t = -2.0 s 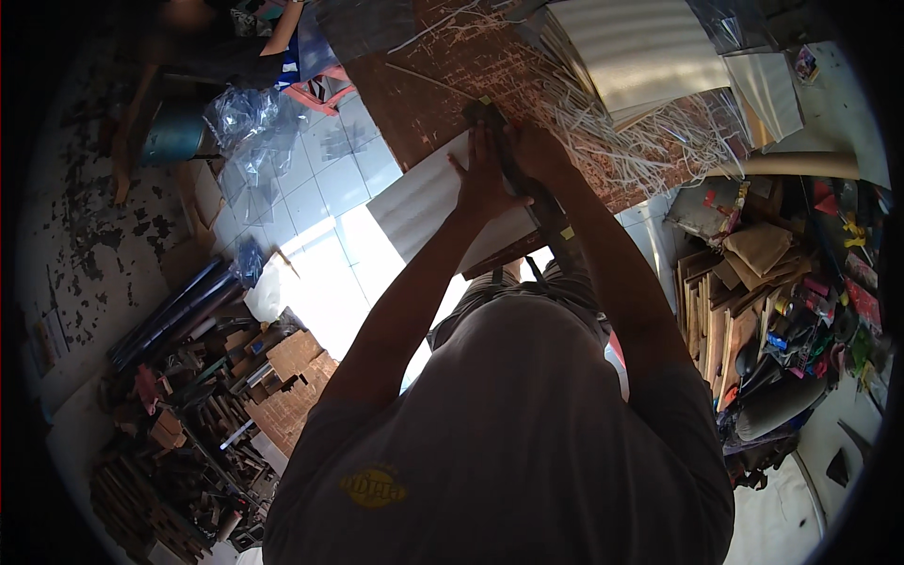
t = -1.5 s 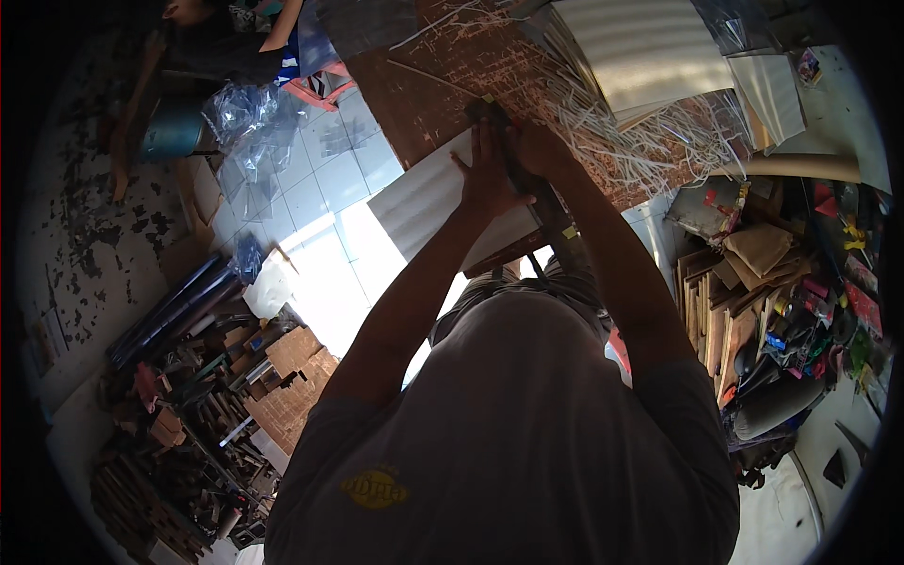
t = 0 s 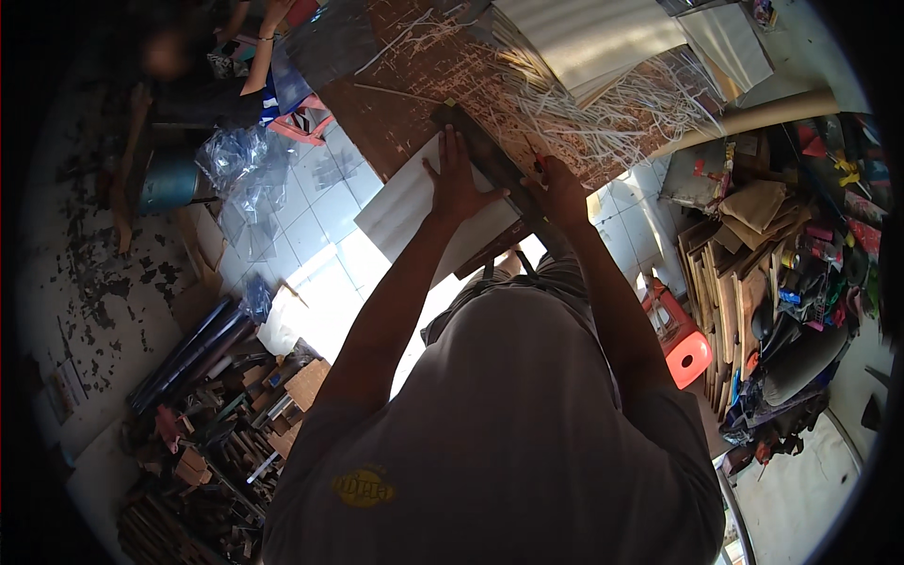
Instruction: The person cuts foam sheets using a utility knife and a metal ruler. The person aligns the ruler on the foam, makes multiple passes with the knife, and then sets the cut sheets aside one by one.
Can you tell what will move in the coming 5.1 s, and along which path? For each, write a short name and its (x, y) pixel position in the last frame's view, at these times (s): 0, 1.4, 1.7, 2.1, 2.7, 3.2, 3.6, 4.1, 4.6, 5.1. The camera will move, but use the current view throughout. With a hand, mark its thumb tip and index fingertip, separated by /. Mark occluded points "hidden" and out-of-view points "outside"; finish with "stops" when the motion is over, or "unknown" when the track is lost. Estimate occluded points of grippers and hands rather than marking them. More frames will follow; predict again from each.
long dark metal ruler: (500, 172) (471, 201) (469, 203) (468, 201) (468, 201) (467, 200) (465, 194) (515, 143) (556, 147) (556, 147)
red utility knife: (538, 162) (523, 234) (529, 237) (529, 238) (528, 231) (541, 226) (515, 230) (594, 186) (632, 156) (730, 133)
white foam sheet: (436, 209) (428, 214) (428, 217) (428, 217) (428, 216) (429, 215) (433, 220) (417, 227) (493, 177) (591, 129)
left hand: (506, 197)/(456, 133) (482, 191)/(433, 147) (489, 197)/(432, 147) (498, 202)/(431, 148) unknown
right hand: (527, 176)/(542, 163) (522, 255)/(531, 247) (526, 254)/(537, 245) (524, 252)/(536, 245) (525, 248)/(535, 242) (533, 243)/(547, 239) (506, 257)/(515, 240) (574, 195)/(582, 188) (604, 168)/(608, 165) (706, 121)/(713, 125)

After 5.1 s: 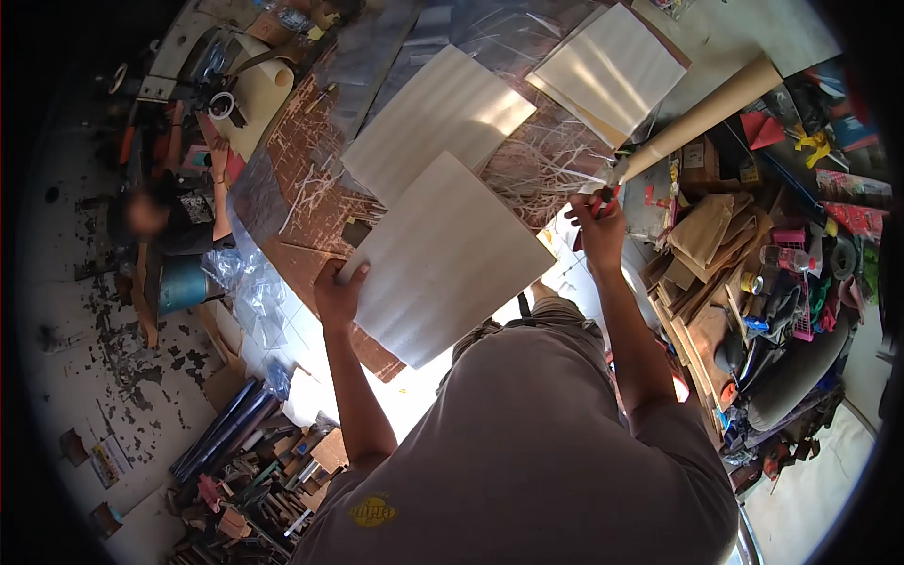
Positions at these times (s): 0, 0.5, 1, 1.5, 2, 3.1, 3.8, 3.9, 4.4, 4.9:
long dark metal ruler: (357, 233) (357, 233) (357, 233) (357, 233) (419, 273) (389, 309) (394, 303) (394, 302) (391, 306) (401, 305)
red utility knife: (607, 202) (646, 263) (615, 246) (520, 260) (485, 292) (465, 324) (467, 319) (468, 319) (464, 317) (384, 282)
white foam sheet: (444, 258) (600, 59) (605, 74) stops
white foam sheet with brown backing: (438, 117) (438, 117) (435, 136) (433, 143) (279, 230) (350, 341) stops
left hand: (367, 266)/(353, 270) (516, 40)/(475, 32) (491, 171)/(454, 120) (448, 126)/(433, 100) (240, 269)/(238, 249) (386, 319)/(361, 299) (394, 307)/(361, 279) (395, 306)/(361, 278) unknown
right hand: (572, 201)/(584, 200) (628, 269)/(637, 269) (602, 256)/(614, 254) (511, 275)/(524, 265) (475, 313)/(483, 282) (457, 342)/(463, 329) (458, 338)/(462, 327) (458, 337)/(462, 326) (454, 341)/(461, 323) (377, 286)/(391, 280)

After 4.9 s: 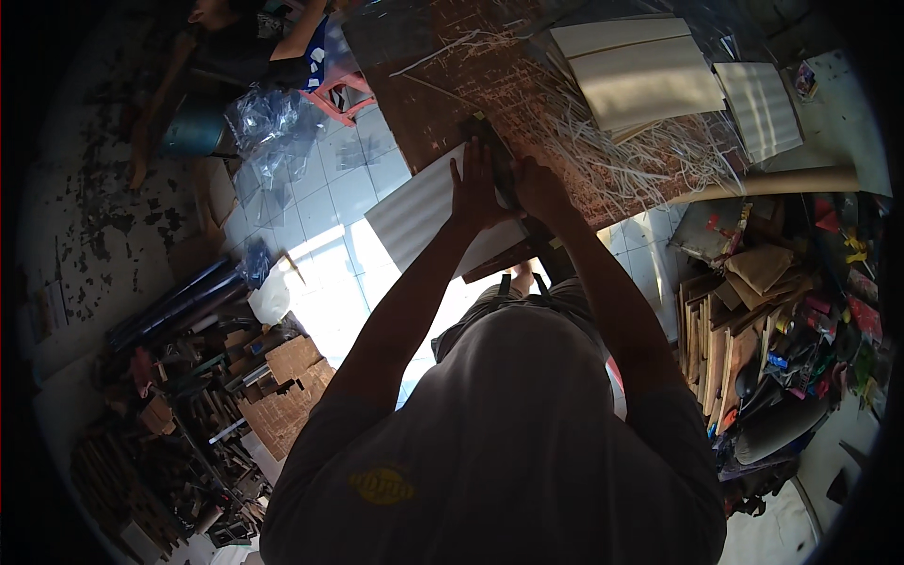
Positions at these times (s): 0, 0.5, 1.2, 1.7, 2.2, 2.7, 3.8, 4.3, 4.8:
red utility knife: (517, 167) (496, 145) (566, 245) (498, 146) (504, 145) (499, 146) (556, 229) (499, 145) (548, 223)
right hand: (512, 166)/(522, 169) (494, 147)/(502, 151) (570, 259)/(572, 250) (494, 141)/(504, 149) (498, 140)/(505, 147) (494, 144)/(499, 148) (554, 234)/(563, 230) (494, 136)/(499, 148) (553, 229)/(558, 231)

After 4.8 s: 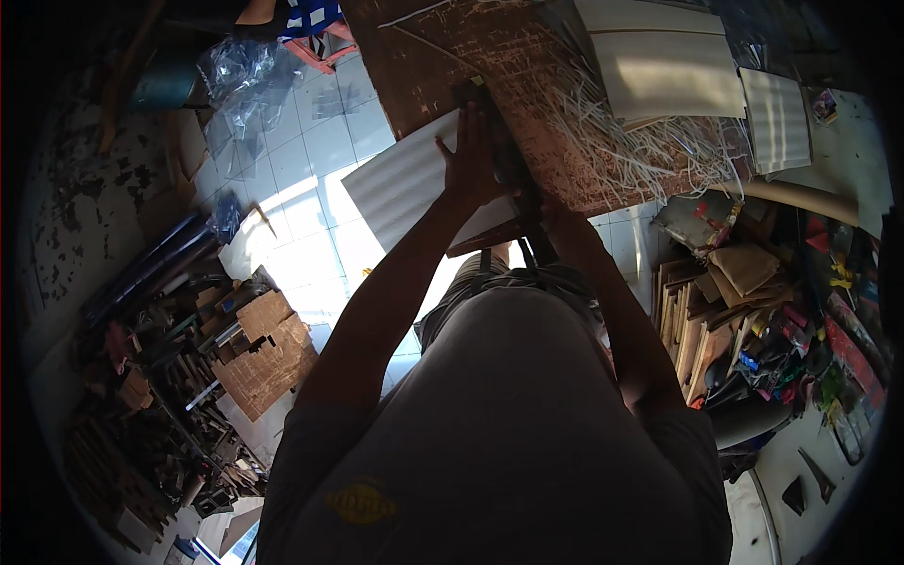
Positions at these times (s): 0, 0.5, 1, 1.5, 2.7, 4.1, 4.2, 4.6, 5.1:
red utility knife: (544, 202) (529, 141) (504, 110) (561, 228) (560, 171) (547, 147) (528, 139) (504, 117) (523, 146)
right hand: (549, 210)/(553, 212) (528, 151)/(534, 147) (497, 107)/(504, 116) (560, 238)/(564, 231) (550, 179)/(563, 164) (544, 143)/(545, 142) (526, 141)/(532, 146) (500, 109)/(509, 120) (516, 149)/(526, 155)

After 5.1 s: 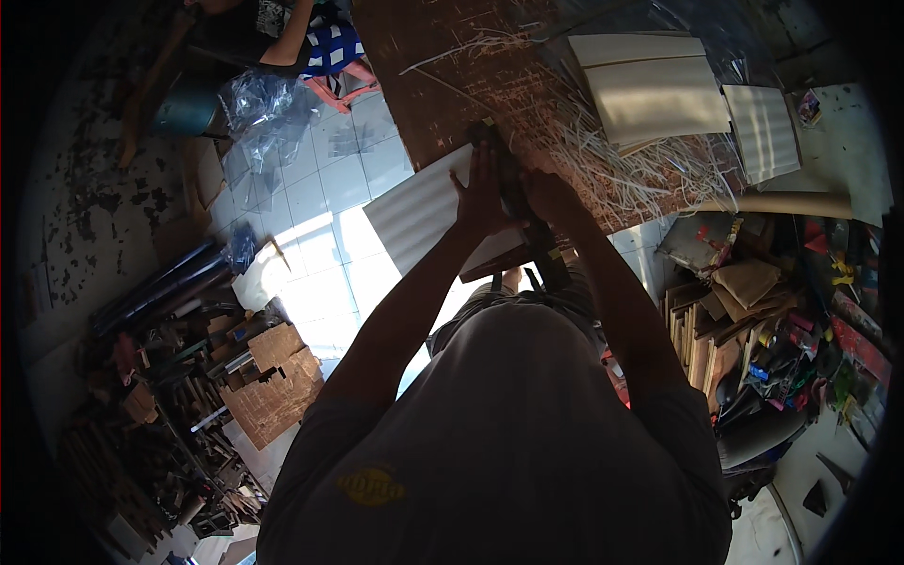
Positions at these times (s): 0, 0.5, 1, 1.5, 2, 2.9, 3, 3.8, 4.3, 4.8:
long dark metal ruler: (518, 202) (513, 200) (515, 201) (516, 202) (518, 203) (557, 159) (561, 161) (591, 162) (591, 162) (573, 158)
red utility knife: (525, 175) (562, 254) (555, 249) (563, 253) (589, 242) (603, 225) (610, 221) (813, 189) (690, 209) (589, 228)
white foam sheet with brown backing: (445, 216) (444, 214) (445, 215) (445, 217) (446, 218) (396, 213) (407, 204) (760, 127) stops
white foam sheet with brown stripe: (650, 86) (650, 86) (650, 86) (650, 86) (650, 86) (650, 86) (650, 86) (650, 86) (628, 84) (446, 182)
right hand: (519, 178)/(529, 184) (563, 262)/(565, 260) (554, 256)/(559, 245) (561, 261)/(568, 265) (581, 242)/(591, 243) (593, 220)/(603, 219) (600, 212)/(611, 212) (810, 167)/(802, 168) (675, 204)/(674, 210) (580, 244)/(597, 222)

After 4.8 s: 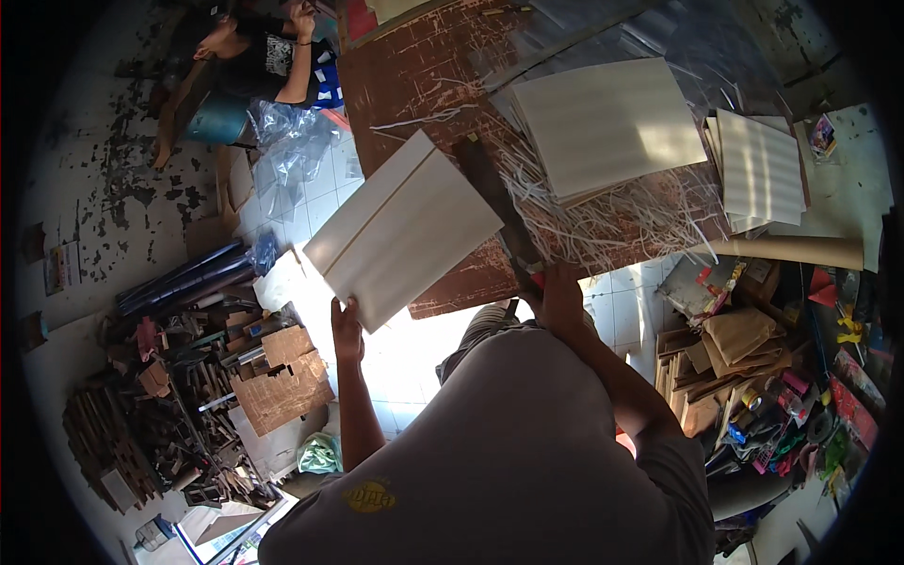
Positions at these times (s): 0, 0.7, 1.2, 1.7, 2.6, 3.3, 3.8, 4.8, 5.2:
long dark metal ruler: (503, 215) (445, 224) (437, 227) stops
red utility knife: (538, 278) (510, 296) (490, 296) (496, 301) (493, 303) (492, 308) (490, 305) (450, 186) (450, 183)
white foam sheet with brown stripe: (403, 229) (413, 253) (405, 258) (405, 254) hidden hidden (399, 262) stops
left hand: (350, 298)/(350, 287) (382, 250)/(354, 232) (456, 230)/(432, 190) (462, 236)/(432, 189) unknown
right hand: (527, 293)/(546, 273) (507, 308)/(516, 284) (488, 303)/(499, 283) (494, 307)/(501, 293) (491, 308)/(497, 296) (491, 307)/(499, 299) (489, 307)/(498, 298) (441, 185)/(455, 186) (447, 189)/(455, 188)

